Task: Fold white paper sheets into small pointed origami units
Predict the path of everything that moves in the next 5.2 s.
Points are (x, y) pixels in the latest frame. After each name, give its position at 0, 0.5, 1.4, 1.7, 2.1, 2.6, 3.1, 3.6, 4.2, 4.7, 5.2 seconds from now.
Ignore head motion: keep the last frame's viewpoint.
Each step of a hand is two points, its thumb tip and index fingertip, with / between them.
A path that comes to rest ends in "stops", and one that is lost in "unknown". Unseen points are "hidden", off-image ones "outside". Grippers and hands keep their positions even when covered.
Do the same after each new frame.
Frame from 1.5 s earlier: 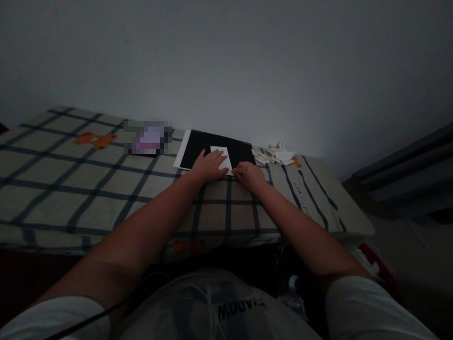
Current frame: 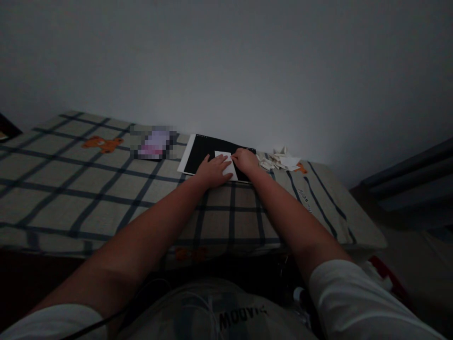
white paper sheet: (226, 166) (227, 166) (226, 166) (225, 165) (229, 159) (228, 160) (230, 159) (230, 159) (229, 156) (227, 157) (233, 169)

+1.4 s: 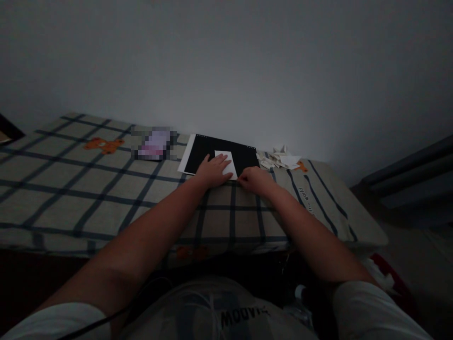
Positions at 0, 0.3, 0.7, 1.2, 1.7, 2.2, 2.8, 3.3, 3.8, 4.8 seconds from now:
white paper sheet: (226, 165) (225, 165) (229, 159) (228, 159) (230, 159) (230, 158) (228, 156) (227, 156) (233, 168) (232, 167)
right hand: (239, 179)/(239, 183) (235, 163)/(229, 159) (234, 166)/(231, 163) (236, 165)/(234, 164) (238, 163)/(241, 156) (242, 158)/(242, 158) (238, 162)/(236, 160) (234, 167)/(231, 164) (234, 167)/(229, 162) (236, 169)/(228, 159)

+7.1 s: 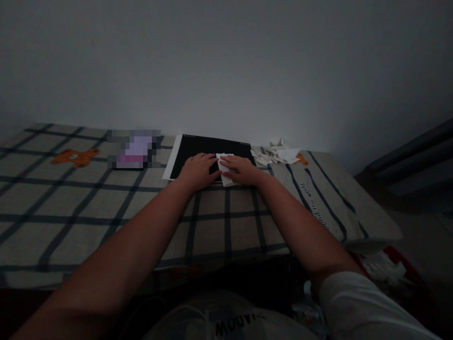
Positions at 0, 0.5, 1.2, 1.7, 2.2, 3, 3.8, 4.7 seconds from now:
right hand: (223, 174)/(218, 162) (223, 174)/(217, 162) (227, 169)/(223, 169) (226, 161)/(227, 164) (225, 154)/(224, 157) (230, 174)/(232, 176) (232, 178)/(234, 181) unknown

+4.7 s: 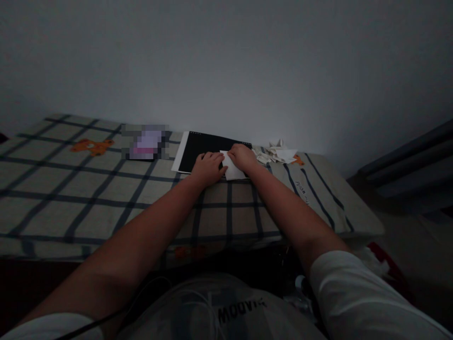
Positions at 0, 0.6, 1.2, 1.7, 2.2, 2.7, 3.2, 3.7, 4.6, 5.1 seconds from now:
white paper sheet: (231, 166) (228, 161) (227, 160) (227, 160) (227, 160) (228, 161) (231, 159) (233, 153) (230, 161) (229, 160)
left hand: (227, 167)/(225, 158) (225, 165)/(225, 154) (225, 166)/(226, 157) (225, 166)/(225, 156) (222, 165)/(226, 158) (228, 176)/(229, 164) (228, 165)/(226, 168) (228, 153)/(227, 156) (226, 167)/(225, 162) (227, 169)/(225, 165)

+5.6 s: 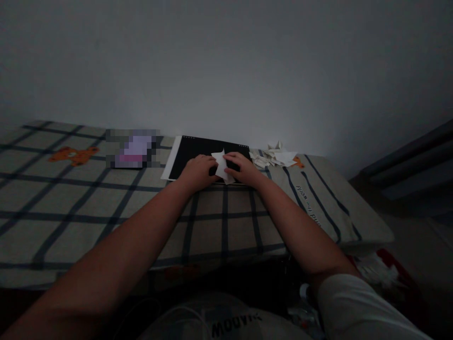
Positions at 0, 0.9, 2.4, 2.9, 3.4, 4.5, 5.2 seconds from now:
right hand: (225, 171)/(219, 159) (223, 168)/(219, 151) (226, 168)/(218, 159) (225, 170)/(217, 157) (225, 169)/(217, 158) (224, 170)/(215, 160) (225, 170)/(222, 168)

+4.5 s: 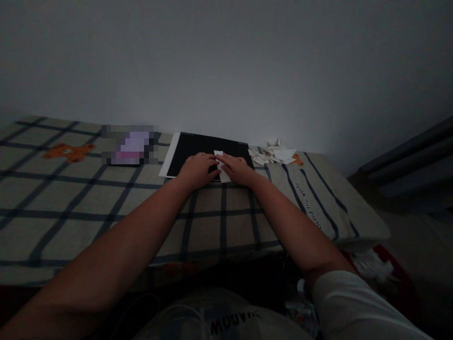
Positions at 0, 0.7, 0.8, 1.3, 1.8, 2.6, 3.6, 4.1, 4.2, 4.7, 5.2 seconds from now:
right hand: (222, 167)/(213, 157) (224, 168)/(220, 166) (224, 168)/(220, 166) (227, 166)/(226, 168) (224, 156)/(225, 159) (227, 164)/(228, 166) (227, 166)/(227, 170) (229, 173)/(229, 175) (230, 173)/(229, 175) (229, 169)/(228, 172) (226, 162)/(227, 165)

